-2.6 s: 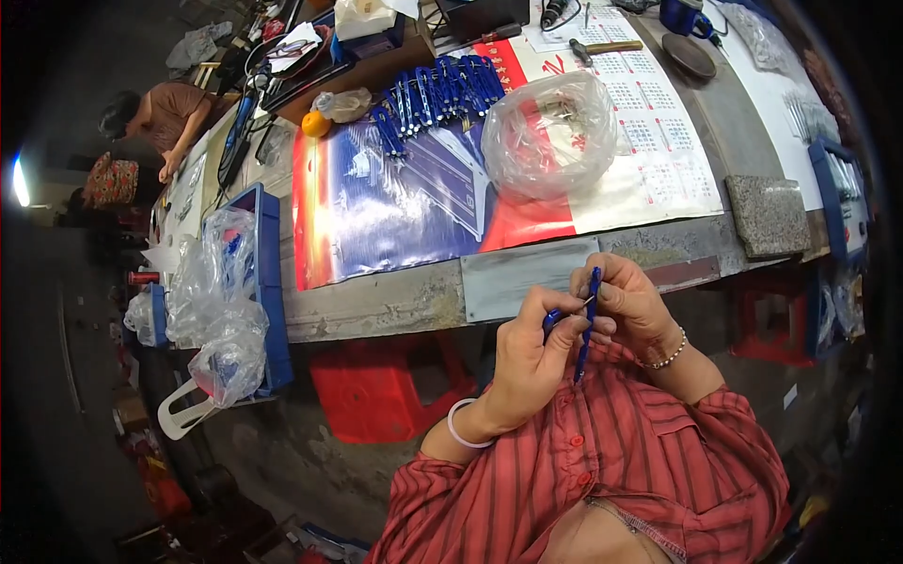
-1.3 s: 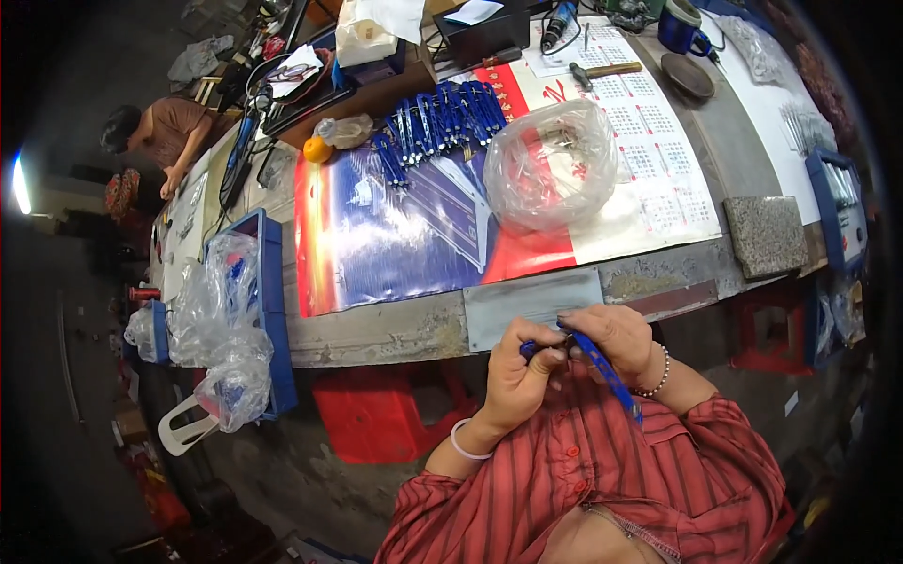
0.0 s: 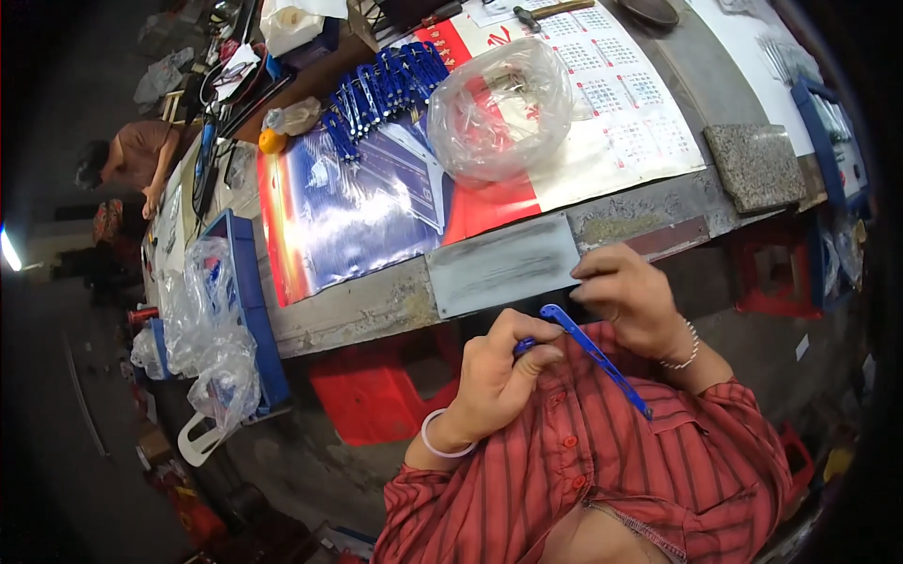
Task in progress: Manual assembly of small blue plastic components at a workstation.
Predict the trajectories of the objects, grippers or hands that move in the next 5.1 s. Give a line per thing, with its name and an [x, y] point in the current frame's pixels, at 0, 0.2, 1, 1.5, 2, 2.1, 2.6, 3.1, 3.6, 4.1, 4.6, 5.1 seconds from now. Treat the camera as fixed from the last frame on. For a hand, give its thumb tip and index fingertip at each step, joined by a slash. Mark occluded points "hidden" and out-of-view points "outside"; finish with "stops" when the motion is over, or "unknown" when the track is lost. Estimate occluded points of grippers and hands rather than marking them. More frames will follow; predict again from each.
blue plastic arm with protruding metal pin: [522, 347] [535, 334] [582, 364] [591, 364] [553, 364] [543, 362] [548, 358] [537, 304] [378, 335] [545, 316] [553, 328] [570, 331]
long blue plastic arm: [598, 358] [571, 316] [648, 335] [633, 341] [603, 361] [575, 338] [595, 322] [594, 325] [707, 213] [585, 317] [587, 327] [582, 308]
left hand: [558, 343]/[551, 331] [555, 333]/[551, 319] [602, 378]/[605, 362] [621, 362]/[616, 346] [570, 361]/[566, 346] [563, 357]/[555, 343] [565, 372]/[570, 361] [558, 309]/[559, 294] [410, 318]/[405, 312] [573, 314]/[566, 301] [577, 325]/[569, 314] [582, 324]/[578, 313]
right hand: [586, 313]/[580, 293] [579, 329]/[567, 313] [613, 323]/[619, 259] [628, 311]/[633, 288] [587, 352]/[564, 337] [582, 353]/[566, 338] [594, 316]/[598, 305] [573, 279]/[560, 270] [704, 171]/[689, 177] [597, 273]/[570, 284] [599, 281]/[578, 293] [588, 300]/[576, 302]

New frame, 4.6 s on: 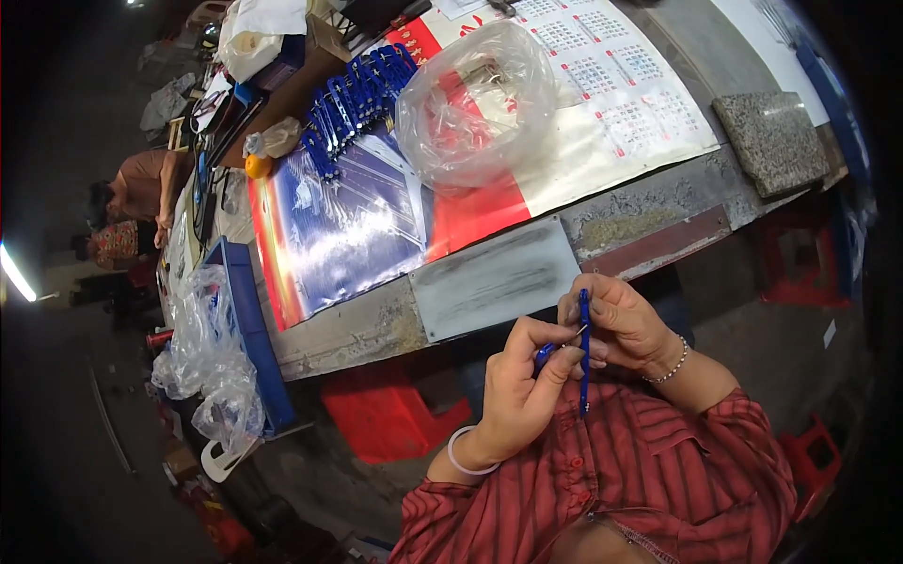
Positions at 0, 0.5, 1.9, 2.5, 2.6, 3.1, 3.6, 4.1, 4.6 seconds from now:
blue plastic arm with protruding metal pin: [545, 354] [565, 356] hidden [535, 380] [545, 387] [530, 387] [554, 380] [546, 374] [537, 369]
long blue plastic arm: [584, 351] [580, 327] [586, 315] [578, 377] [569, 363] [594, 373] [593, 376] [589, 331] [591, 381]
left hand: [572, 349]/[564, 337] [579, 347]/[574, 335] [574, 347]/[568, 338] [557, 379]/[551, 364] [558, 386]/[555, 370] [556, 386]/[552, 372] [583, 372]/[575, 361] [575, 367]/[576, 359] [569, 361]/[557, 351]
right hand: [597, 296]/[573, 311] [586, 317]/[574, 320] [587, 316]/[575, 316] [574, 356]/[559, 323] [578, 368]/[563, 346] [606, 336]/[592, 328] [607, 336]/[590, 334] [593, 336]/[586, 328] [584, 343]/[567, 328]

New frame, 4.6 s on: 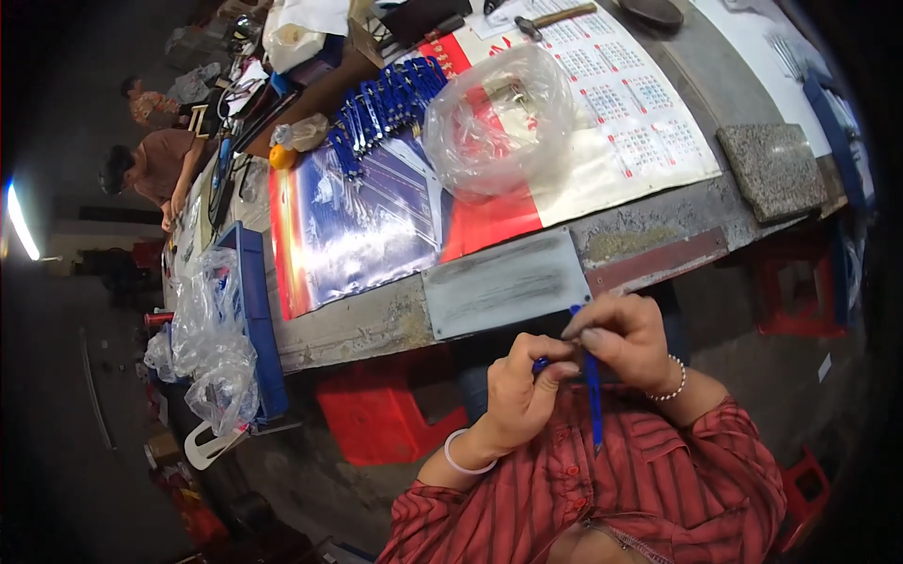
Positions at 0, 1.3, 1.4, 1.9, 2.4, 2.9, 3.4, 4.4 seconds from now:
blue plastic arm with protruding metal pin: [540, 365] [561, 368] [564, 364] [555, 372] [546, 380] [537, 387] [557, 387] [603, 370]
long blue plastic arm: [591, 378] [615, 287] [617, 287] [613, 283] [555, 306] [588, 367] [628, 374] [626, 340]
left hand: [571, 359]/[560, 350] [590, 361]/[581, 347] [592, 357]/[584, 346] [587, 359]/[584, 346] [570, 360]/[567, 349] [567, 384]/[559, 374] [587, 386]/[581, 370] [618, 366]/[616, 356]
right hand: [586, 341]/[571, 327] [622, 315]/[595, 317] [620, 318]/[595, 318] [607, 319]/[593, 314] [577, 328]/[571, 324] [587, 381]/[572, 360] [650, 335]/[632, 337] [630, 348]/[626, 342]

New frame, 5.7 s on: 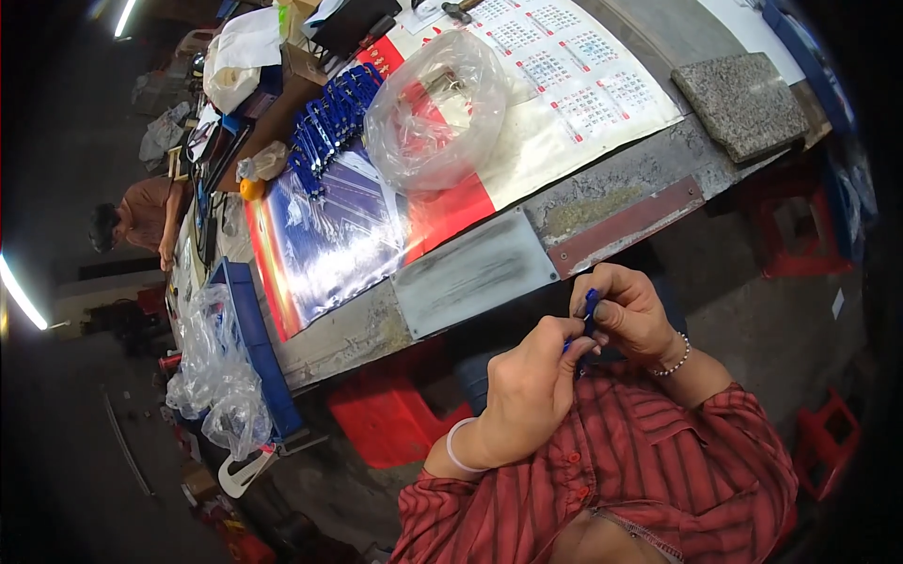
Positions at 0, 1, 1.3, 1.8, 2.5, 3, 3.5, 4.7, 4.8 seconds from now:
blue plastic arm with protruding metal pin: [567, 345] [519, 364] hidden hidden hidden [533, 414] [540, 398] [569, 384] [573, 388]
long blue plastic arm: [588, 316] [616, 399] [612, 363] [561, 344] [578, 394] [580, 375] [585, 375] [600, 383] [599, 386]
left hand: [584, 338]/[577, 328] [548, 371]/[541, 357] [560, 377]/[549, 363] [569, 389]/[567, 377] [557, 384]/[556, 385] [562, 413]/[557, 401] [563, 403]/[566, 396] [591, 384]/[586, 373] [592, 383]/[588, 373]
right hand: [600, 311]/[588, 308] [573, 360]/[550, 334] [565, 363]/[558, 339] [567, 339]/[546, 316] [601, 430]/[558, 414] [597, 379]/[584, 383] [592, 411]/[576, 385] [622, 344]/[603, 349] [621, 346]/[602, 351]

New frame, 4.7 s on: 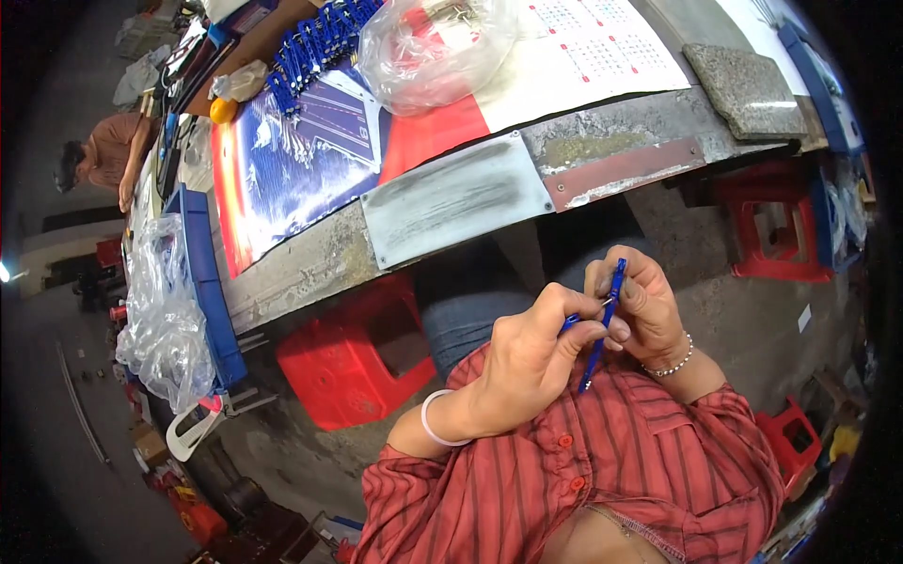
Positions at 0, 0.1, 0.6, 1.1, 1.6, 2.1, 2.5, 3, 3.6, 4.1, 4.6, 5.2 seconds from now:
blue plastic arm with protruding metal pin: [569, 323] [572, 329] [497, 340] [527, 324] [528, 337] hidden hidden hidden [474, 313] [478, 292] [487, 296] [479, 291]
long blue plastic arm: [604, 324] [603, 328] [607, 297] [579, 345] [616, 339] [564, 308] [559, 338] [553, 367] [552, 349] [473, 315] [465, 306] [488, 290]
left hand: [593, 325]/[590, 311] [594, 325]/[591, 311] [584, 338]/[592, 310] [541, 305]/[546, 296] [558, 330]/[548, 316] [564, 353]/[572, 342] [521, 329]/[523, 323] [522, 350]/[528, 337] [523, 358]/[530, 349] [455, 335]/[427, 308] [426, 293]/[438, 281] [488, 305]/[470, 229]
right hand: [631, 280]/[607, 286] [630, 282]/[607, 287] [613, 302]/[605, 296] [566, 262]/[547, 260] [562, 317]/[558, 280] [589, 311]/[556, 254] [614, 341]/[555, 369] [587, 397]/[548, 397] [548, 314]/[531, 301] [508, 364]/[536, 318] [484, 366]/[523, 337] [478, 315]/[479, 277]

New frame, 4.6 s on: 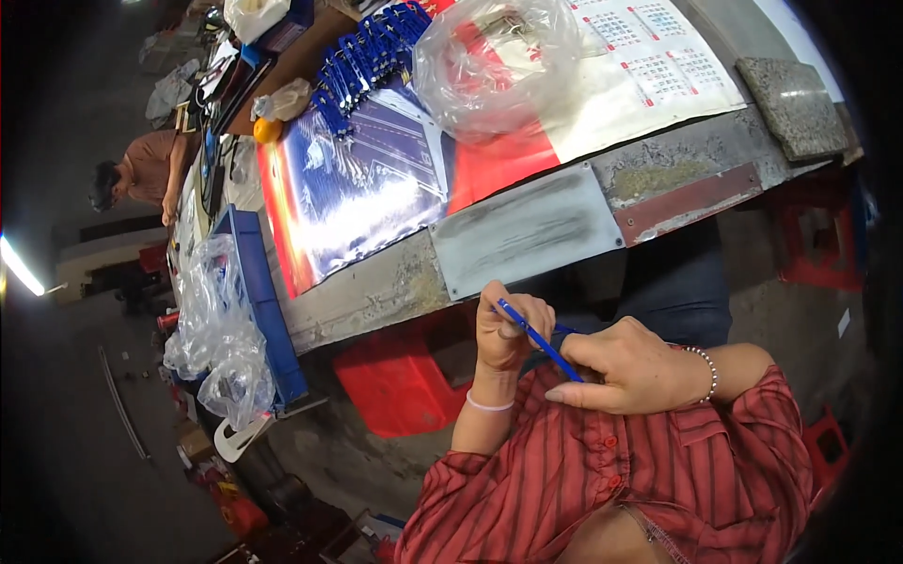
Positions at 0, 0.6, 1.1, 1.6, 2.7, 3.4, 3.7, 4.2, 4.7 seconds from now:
blue plastic arm with protruding metal pin: [560, 331] [553, 328] [569, 287] [573, 261] [576, 268] [471, 300] [595, 259] [588, 257] [571, 264]
long blue plastic arm: [540, 343] [562, 326] [495, 260] [533, 222] [543, 244] [454, 280] [562, 240] [566, 240] [552, 245]
left hand: [504, 330]/[513, 316] [559, 338]/[543, 264] [572, 308]/[549, 273] [567, 277]/[553, 254] [557, 291]/[545, 268] [490, 312]/[473, 297] [565, 284]/[559, 263] [561, 284]/[553, 266] [547, 292]/[541, 272]
right hand: [557, 400]/[592, 372] [554, 354]/[554, 316] [551, 222]/[560, 221] [592, 232]/[584, 198] [594, 278]/[559, 220] [507, 299]/[482, 261] [597, 268]/[573, 223] [594, 272]/[571, 228] [578, 277]/[556, 239]

